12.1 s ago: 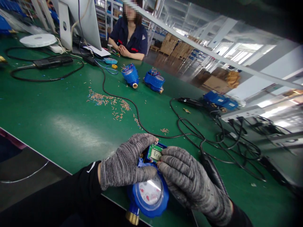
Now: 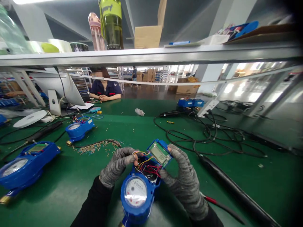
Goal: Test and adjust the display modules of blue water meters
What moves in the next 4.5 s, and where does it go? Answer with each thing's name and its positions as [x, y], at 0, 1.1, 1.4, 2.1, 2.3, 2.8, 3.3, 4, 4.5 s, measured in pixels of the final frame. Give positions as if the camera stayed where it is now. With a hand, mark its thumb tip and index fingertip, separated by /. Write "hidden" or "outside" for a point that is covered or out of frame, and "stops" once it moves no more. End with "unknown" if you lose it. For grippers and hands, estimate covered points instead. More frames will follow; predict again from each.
left hand: [136, 156]/[137, 161] [140, 154]/[139, 149] [143, 158]/[142, 158] [146, 160]/[146, 161] [148, 162]/[144, 163] [143, 162]/[142, 160] [143, 163]/[142, 161] stops
right hand: [162, 166]/[170, 150] [159, 169]/[170, 153] [160, 170]/[172, 154] [154, 171]/[161, 150] [152, 172]/[161, 151] [152, 170]/[162, 150] [153, 172]/[163, 151] [156, 169]/[166, 150] [160, 167]/[160, 152]

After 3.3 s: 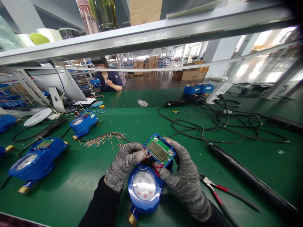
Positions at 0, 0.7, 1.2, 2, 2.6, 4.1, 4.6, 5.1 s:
left hand: [147, 155]/[147, 153] [150, 156]/[147, 155] [149, 154]/[147, 155] [150, 154]/[151, 154] [148, 153]/[146, 153] [152, 155]/[153, 158] [143, 151]/[145, 153] [149, 152]/[149, 152]
right hand: [159, 164]/[168, 141] [162, 160]/[172, 140] [166, 158]/[165, 143] [163, 158]/[168, 142] [164, 158]/[171, 141] [165, 159]/[171, 141] [164, 156]/[171, 140] [163, 159]/[171, 142]

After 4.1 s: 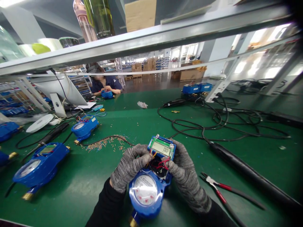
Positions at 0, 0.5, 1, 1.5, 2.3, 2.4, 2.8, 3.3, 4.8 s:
left hand: [153, 156]/[154, 159] [144, 153]/[146, 154] [149, 153]/[151, 154] [148, 153]/[151, 154] [152, 157]/[149, 162] [153, 157]/[150, 162] [150, 157]/[150, 158] [151, 156]/[150, 158] [148, 157]/[150, 160]
right hand: [166, 159]/[171, 142] [165, 157]/[172, 141] [164, 160]/[171, 142] [160, 163]/[170, 143] [164, 162]/[171, 144] [166, 161]/[171, 144] [167, 161]/[171, 144] [165, 160]/[173, 142] [160, 166]/[174, 144]

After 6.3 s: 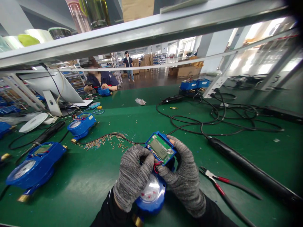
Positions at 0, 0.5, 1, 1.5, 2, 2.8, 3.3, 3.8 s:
left hand: [150, 155]/[151, 159] [150, 156]/[152, 158] [153, 157]/[153, 160] [161, 155]/[153, 131] [159, 159]/[152, 135] [160, 160]/[150, 136] stops
right hand: [158, 162]/[172, 141] [159, 163]/[173, 143] [163, 159]/[173, 140] [165, 158]/[172, 140] [172, 162]/[174, 138] [165, 159]/[162, 156] stops

